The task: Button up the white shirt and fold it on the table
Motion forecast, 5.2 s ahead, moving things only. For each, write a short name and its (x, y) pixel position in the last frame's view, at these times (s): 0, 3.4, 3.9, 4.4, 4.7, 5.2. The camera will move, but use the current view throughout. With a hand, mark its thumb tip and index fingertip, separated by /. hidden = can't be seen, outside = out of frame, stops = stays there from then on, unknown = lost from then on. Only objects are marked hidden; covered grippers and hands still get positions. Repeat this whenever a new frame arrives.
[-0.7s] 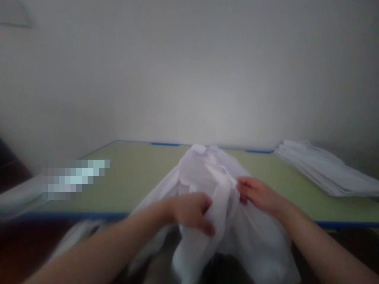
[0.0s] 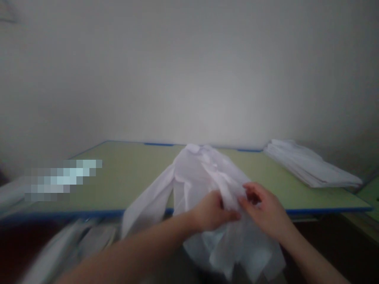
left hand: (241, 220)/(240, 206) (236, 231)/(234, 231) (233, 227)/(231, 231) unknown
right hand: (241, 198)/(241, 191) (239, 234)/(236, 230) (238, 228)/(233, 227) (238, 224)/(237, 228) (234, 234)/(236, 237) (244, 195)/(243, 188)

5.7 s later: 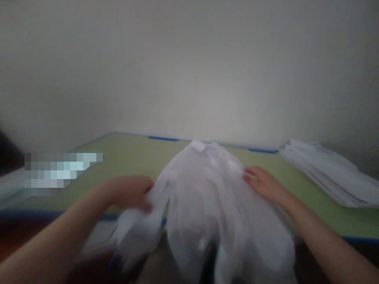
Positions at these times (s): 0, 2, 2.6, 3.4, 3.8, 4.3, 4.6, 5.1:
white long-sleeved shirt: (212, 207) (213, 194) (220, 190) stops
left hand: (149, 206)/(147, 199) (199, 168)/(195, 157) (234, 155)/(239, 151) (231, 145)/(231, 146) (234, 145)/(232, 145) (242, 151)/(240, 154) (240, 152)/(239, 154) (238, 151)/(240, 151)
right hand: (244, 177)/(242, 174) (236, 156)/(237, 156) (240, 153)/(235, 154) (245, 159)/(243, 157) (247, 153)/(249, 152) (242, 155)/(245, 153) (243, 155)/(240, 152) (242, 155)/(240, 158)

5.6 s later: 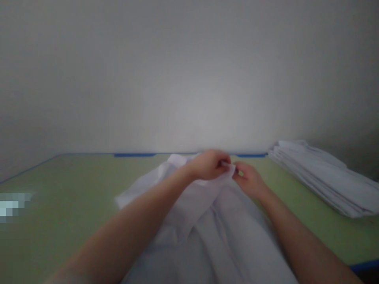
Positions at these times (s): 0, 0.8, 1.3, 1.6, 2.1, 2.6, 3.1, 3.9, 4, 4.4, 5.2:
left hand: (227, 169)/(230, 167) (231, 162)/(230, 162) (231, 165)/(231, 167) (229, 168)/(230, 170) (226, 182)/(223, 177) (237, 167)/(235, 169) (235, 165)/(232, 168) (231, 167)/(234, 167) (231, 168)/(234, 168) (229, 167)/(230, 165) (226, 173)/(223, 174)
right hand: (230, 172)/(231, 176) (236, 167)/(235, 169) (235, 168)/(233, 168) (234, 169)/(234, 170) (229, 177)/(226, 177) (236, 167)/(238, 168) (236, 167)/(236, 167) (233, 168)/(232, 167) (233, 169)/(232, 168) (232, 170)/(227, 170) (230, 170)/(225, 176)

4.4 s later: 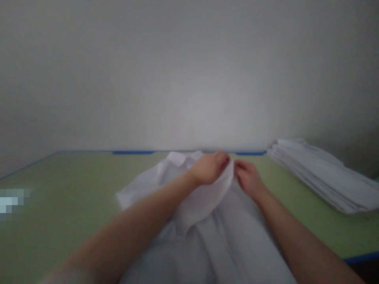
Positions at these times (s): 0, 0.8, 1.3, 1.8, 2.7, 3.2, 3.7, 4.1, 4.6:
white long-sleeved shirt: (205, 222) (205, 223) (206, 223) (205, 224) (204, 226) (210, 231) (213, 239) (212, 232) (214, 242)
left hand: (228, 164)/(228, 163) (224, 170)/(222, 171) (228, 166)/(227, 166) (228, 162)/(222, 162) (223, 170)/(223, 172) (236, 198)/(246, 181) (238, 171)/(242, 167) (239, 151)/(232, 149) (234, 190)/(241, 161)
right hand: (231, 167)/(226, 168) (229, 167)/(224, 173) (230, 166)/(230, 168) (231, 163)/(232, 163) (232, 176)/(233, 173) (255, 210)/(259, 212) outside/(293, 262) outside (281, 127)/(275, 122)

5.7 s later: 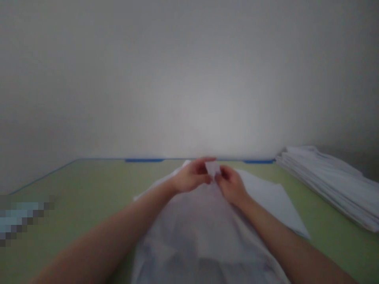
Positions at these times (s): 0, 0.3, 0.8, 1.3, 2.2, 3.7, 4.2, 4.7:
left hand: (214, 179)/(216, 159) (212, 171)/(212, 170) (209, 176)/(206, 181) (212, 177)/(207, 182) (210, 182)/(205, 185) (215, 176)/(215, 182) (211, 176)/(210, 183) (212, 181)/(210, 183)
right hand: (216, 175)/(212, 172) (218, 169)/(215, 173) (223, 168)/(220, 170) (214, 179)/(213, 179) (216, 182)/(215, 184) (215, 181)/(215, 183) (217, 178)/(215, 179) (214, 180)/(215, 182)

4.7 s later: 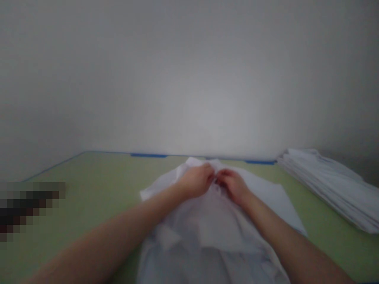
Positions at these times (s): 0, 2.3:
white long-sleeved shirt: (208, 225) (212, 209)
left hand: (214, 177)/(212, 180) (221, 174)/(214, 181)
right hand: (217, 177)/(217, 179) (233, 174)/(232, 170)

